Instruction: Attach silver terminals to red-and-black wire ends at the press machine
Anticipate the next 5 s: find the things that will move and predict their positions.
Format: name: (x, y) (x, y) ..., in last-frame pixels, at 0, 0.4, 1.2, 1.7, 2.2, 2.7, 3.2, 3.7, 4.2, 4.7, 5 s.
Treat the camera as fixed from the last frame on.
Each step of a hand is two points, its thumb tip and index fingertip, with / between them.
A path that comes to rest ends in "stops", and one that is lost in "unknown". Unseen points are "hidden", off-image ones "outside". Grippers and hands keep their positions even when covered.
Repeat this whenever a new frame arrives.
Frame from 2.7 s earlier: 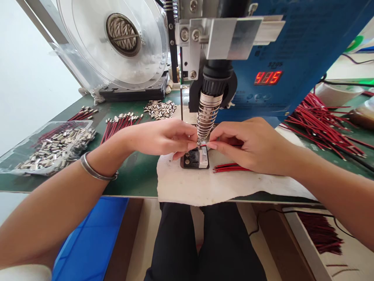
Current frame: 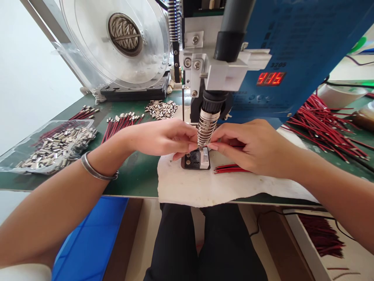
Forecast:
left hand: (193, 153)/(183, 153) (192, 152)/(183, 154) (192, 152)/(181, 156) (189, 150)/(181, 160) (188, 153)/(181, 162) (194, 154)/(182, 163) (189, 133)/(157, 131) (190, 134)/(165, 131) stops

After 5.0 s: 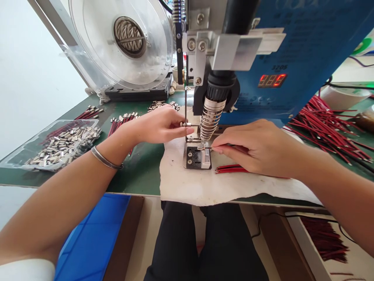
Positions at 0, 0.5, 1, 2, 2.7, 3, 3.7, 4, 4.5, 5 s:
red-and-black wire: (230, 146) (229, 145) (230, 144) (230, 144) (230, 144) (229, 143) (229, 155) (231, 160) (239, 180) (114, 132)
silver terminal: (200, 148) (201, 148) (201, 148) (201, 148) (201, 148) (201, 148) (204, 164) (200, 163) (238, 129) (119, 105)
left hand: (191, 133)/(169, 131) (191, 132)/(168, 130) (192, 132)/(171, 133) (192, 132)/(168, 129) (192, 132)/(168, 130) (191, 132)/(169, 130) (193, 133)/(167, 129) (180, 142)/(171, 147) (245, 188)/(245, 199) (115, 129)/(114, 146)
right hand: (217, 146)/(213, 155) (217, 147)/(213, 156) (217, 145)/(214, 152) (218, 146)/(216, 155) (215, 147)/(213, 156) (216, 146)/(211, 156) (221, 152)/(221, 167) (219, 158)/(214, 175) (252, 205)/(228, 175) (228, 168)/(233, 177)

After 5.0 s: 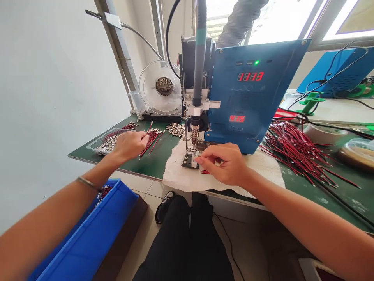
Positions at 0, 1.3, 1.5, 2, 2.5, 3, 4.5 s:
red-and-black wire: hidden (216, 171) (216, 171) (214, 169) (215, 162) (214, 160) (212, 156)
silver terminal: hidden hidden hidden (130, 138) (169, 159) (174, 161) (182, 157)
left hand: (146, 136)/(143, 147) (112, 146)/(114, 145) (113, 145)/(113, 144) (129, 141)/(128, 139) (171, 161)/(168, 162) (173, 162)/(170, 163) (179, 162)/(183, 159)
right hand: (194, 156)/(203, 167) (213, 171)/(212, 173) (213, 172)/(212, 173) (212, 172)/(215, 173) (211, 166)/(210, 172) (206, 162)/(210, 168) (202, 159)/(205, 164)

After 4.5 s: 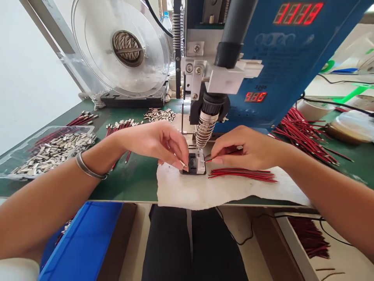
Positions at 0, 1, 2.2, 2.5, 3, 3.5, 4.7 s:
silver terminal: (183, 164) (189, 150) (196, 152) stops
left hand: (179, 172)/(185, 168) (189, 156)/(184, 159) (195, 157)/(187, 158) (196, 157)/(190, 158) (192, 156)/(187, 161) (188, 158)/(186, 161) (191, 158)/(189, 161)
right hand: (211, 162)/(214, 166) (209, 157)/(215, 167) (212, 150)/(223, 163) (210, 150)/(217, 159) (212, 151)/(214, 160) stops

